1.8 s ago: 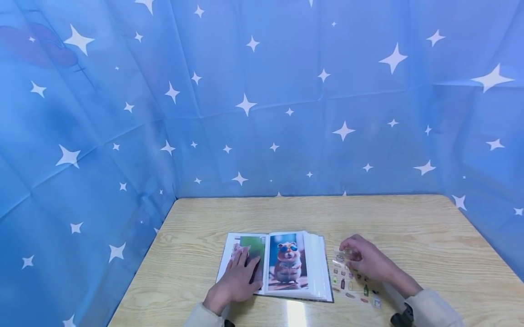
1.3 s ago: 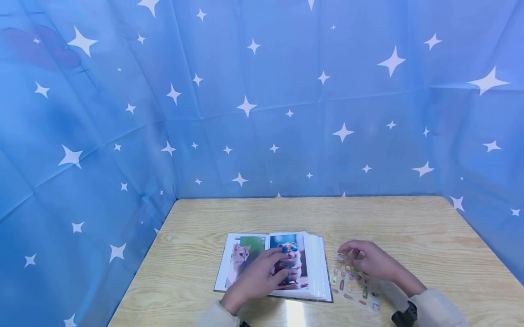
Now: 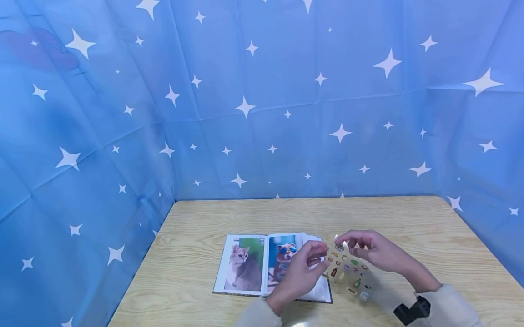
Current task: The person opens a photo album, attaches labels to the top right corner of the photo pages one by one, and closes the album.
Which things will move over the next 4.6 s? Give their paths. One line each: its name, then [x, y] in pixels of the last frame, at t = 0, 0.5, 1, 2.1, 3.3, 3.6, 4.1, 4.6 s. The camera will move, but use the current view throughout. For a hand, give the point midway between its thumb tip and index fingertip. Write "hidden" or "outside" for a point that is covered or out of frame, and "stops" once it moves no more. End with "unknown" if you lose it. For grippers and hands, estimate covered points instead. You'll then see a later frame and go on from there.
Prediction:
clear sticker sheet: [348, 272] [342, 278] [337, 281] [334, 285] [340, 286] [344, 287] [353, 289] [358, 291]
small sticker: [338, 244] [333, 251] [332, 254] [334, 258] [340, 250] stops
left hand: [336, 254] [336, 252] [335, 252] [331, 252] [334, 253] [337, 253] [345, 258] [348, 263]
right hand: [349, 248] [343, 251] [339, 254] [342, 257] [348, 251] stops

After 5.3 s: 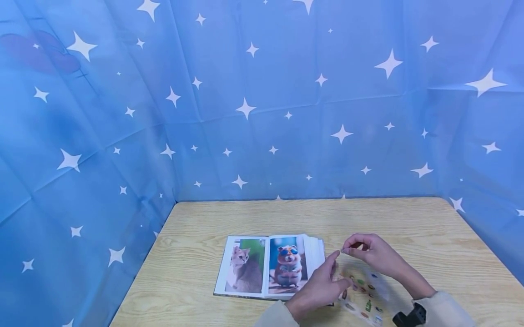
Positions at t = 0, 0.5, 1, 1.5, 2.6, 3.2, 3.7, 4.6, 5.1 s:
small sticker: [343, 251] [344, 249] [342, 247] [334, 249] [312, 242] [302, 239] stops
left hand: [354, 266] [342, 262] [316, 263] [310, 275] unknown
right hand: [352, 250] [351, 248] [349, 246] [341, 248] [319, 242] [310, 238] stops

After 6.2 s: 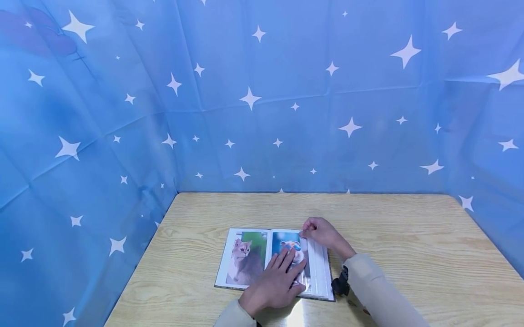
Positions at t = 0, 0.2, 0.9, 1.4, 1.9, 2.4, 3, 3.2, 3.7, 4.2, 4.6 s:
right hand: [309, 232] [310, 231] [316, 239] [318, 254] stops

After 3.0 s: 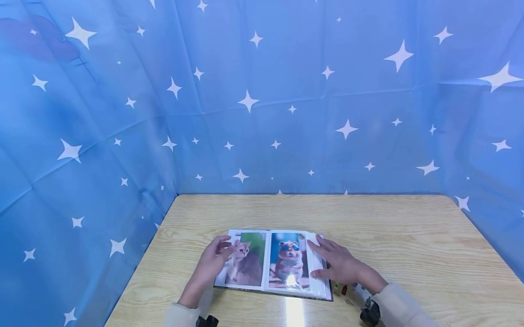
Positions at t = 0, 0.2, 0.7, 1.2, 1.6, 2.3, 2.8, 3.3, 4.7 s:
photo album: [273, 263] [273, 263] [273, 263] [273, 263] [274, 263] [273, 261] [274, 261] [275, 260] [294, 264]
left hand: [239, 243] [231, 245] [227, 246] [226, 247] [226, 245] [225, 241] [229, 237] [234, 234] [279, 233]

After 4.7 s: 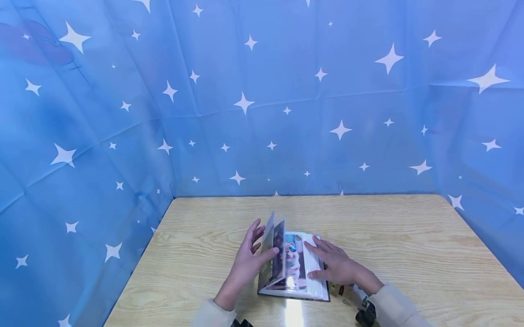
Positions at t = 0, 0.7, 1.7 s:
left hand: [275, 233] [301, 241] unknown

